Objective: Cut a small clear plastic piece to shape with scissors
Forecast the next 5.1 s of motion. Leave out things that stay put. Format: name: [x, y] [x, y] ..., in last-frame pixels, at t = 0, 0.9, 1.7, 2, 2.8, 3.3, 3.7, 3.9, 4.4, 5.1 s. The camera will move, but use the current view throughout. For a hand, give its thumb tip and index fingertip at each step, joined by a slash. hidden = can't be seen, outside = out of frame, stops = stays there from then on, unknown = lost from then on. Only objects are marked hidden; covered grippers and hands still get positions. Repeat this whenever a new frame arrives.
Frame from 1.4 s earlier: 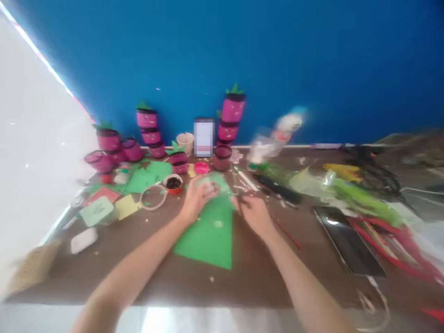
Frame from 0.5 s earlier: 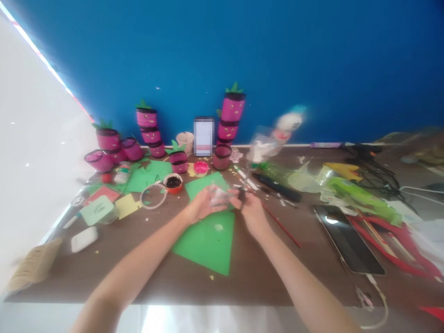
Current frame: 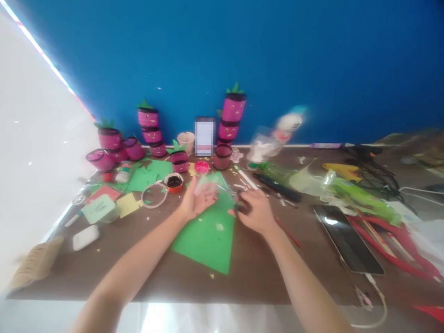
left hand: [194, 175]/[214, 184] [203, 178]/[215, 189] [198, 176]/[214, 185] [202, 177]/[209, 176] [210, 192]/[213, 180] [208, 189]/[213, 179] [209, 192]/[213, 180] [210, 191]/[213, 180] [207, 189]/[213, 177] [206, 184]/[202, 173]
right hand: [229, 207]/[244, 208] [229, 209]/[248, 212] [231, 202]/[247, 206] [230, 200]/[247, 208] [228, 205]/[239, 216] [229, 197]/[241, 211] [226, 204]/[237, 215] [226, 205]/[235, 216] [226, 204]/[239, 215] [226, 205]/[242, 214]

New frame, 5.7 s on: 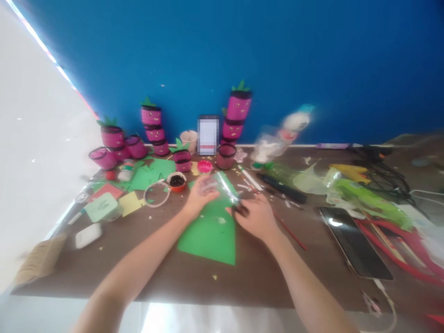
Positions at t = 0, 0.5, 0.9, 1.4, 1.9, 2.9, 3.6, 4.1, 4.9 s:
right hand: [228, 207]/[244, 216] [230, 206]/[244, 217] [228, 211]/[247, 220] [226, 210]/[242, 221] [233, 199]/[244, 212] [227, 207]/[243, 216] stops

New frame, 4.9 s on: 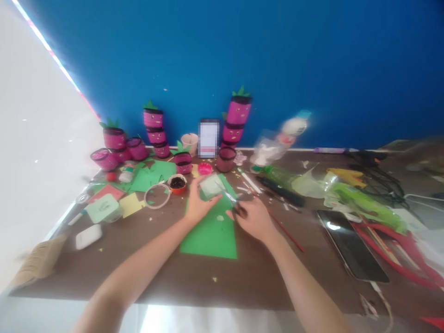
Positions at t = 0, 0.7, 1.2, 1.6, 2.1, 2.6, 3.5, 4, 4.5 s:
black-handled scissors: [235, 203] [236, 207] [239, 206] [238, 206] [236, 206] [245, 203] [235, 202] [241, 198] [238, 201]
left hand: [219, 195]/[205, 177] [221, 197]/[210, 180] [221, 196]/[211, 180] [222, 197]/[212, 180] [222, 199]/[215, 181] [222, 198]/[211, 179] [219, 195]/[204, 173] [211, 190]/[208, 177] [212, 190]/[211, 176]
right hand: [228, 210]/[244, 218] [227, 213]/[243, 221] [230, 207]/[244, 219] [231, 208]/[239, 222] [228, 207]/[242, 221] [237, 200]/[241, 213] [229, 205]/[241, 216] [233, 201]/[245, 214] [231, 206]/[243, 218]

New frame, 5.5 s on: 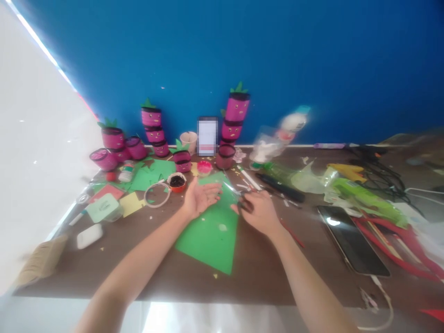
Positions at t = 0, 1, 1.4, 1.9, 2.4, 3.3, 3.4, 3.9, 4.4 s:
black-handled scissors: [239, 198] [239, 205] [243, 203] [240, 204] [250, 194] [248, 192] [237, 196] [234, 200] [236, 202]
clear plastic piece: [215, 191] [216, 196] [217, 195] [218, 196] [224, 198] [220, 185] stops
left hand: [196, 175]/[217, 186] [203, 177]/[221, 198] [202, 177]/[223, 197] [200, 175]/[218, 189] [211, 183]/[227, 200] [213, 185]/[210, 180] [209, 181]/[207, 176] stops
right hand: [231, 204]/[247, 209] [236, 215]/[253, 215] [238, 211]/[258, 214] [234, 212]/[247, 214] [231, 210]/[229, 197] [237, 198]/[236, 201] [232, 206]/[241, 208] [228, 210]/[241, 212] [232, 208]/[244, 216]

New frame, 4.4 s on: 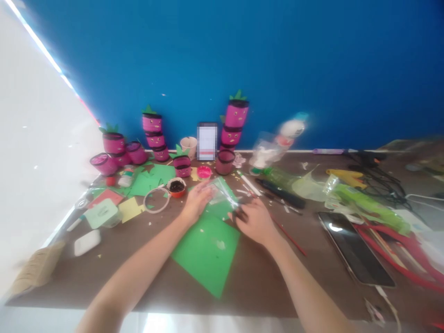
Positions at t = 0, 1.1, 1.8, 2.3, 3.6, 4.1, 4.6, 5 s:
black-handled scissors: [236, 208] [249, 200] [253, 200] [247, 204] [239, 207] [239, 211] stops
clear plastic piece: [218, 192] [221, 197] [218, 196] [216, 196] [221, 203] stops
left hand: [211, 188]/[210, 181] [222, 204]/[211, 181] [222, 204]/[206, 178] [213, 193]/[202, 183] [213, 198]/[214, 187] stops
right hand: [232, 214]/[244, 222] [231, 206]/[233, 195] [234, 201]/[237, 203] [230, 205]/[231, 207] [231, 212]/[246, 221] [232, 216]/[240, 225] [229, 215]/[242, 224] [230, 217]/[245, 228]

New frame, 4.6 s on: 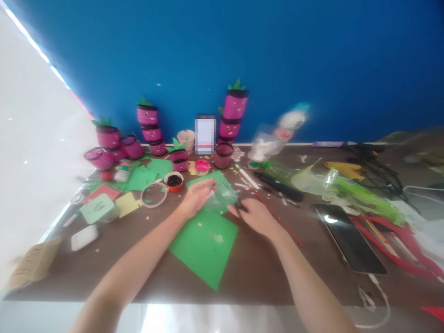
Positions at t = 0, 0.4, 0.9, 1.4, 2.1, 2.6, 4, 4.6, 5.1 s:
black-handled scissors: [236, 203] [236, 205] [235, 205] [240, 202] [236, 205] [237, 205] [244, 195] [234, 204] [234, 205]
left hand: [209, 189]/[212, 181] [209, 190]/[213, 181] [205, 185]/[213, 181] [202, 181]/[212, 182] [208, 190]/[215, 183] [204, 181]/[214, 183] [205, 184]/[216, 183] [197, 175]/[214, 186] [197, 175]/[214, 186]
right hand: [227, 208]/[240, 217] [228, 210]/[243, 221] [228, 211]/[239, 221] [231, 205]/[240, 216] [228, 212]/[242, 221] [229, 209]/[241, 221] [234, 198]/[243, 208] [226, 214]/[242, 223] [225, 214]/[239, 221]

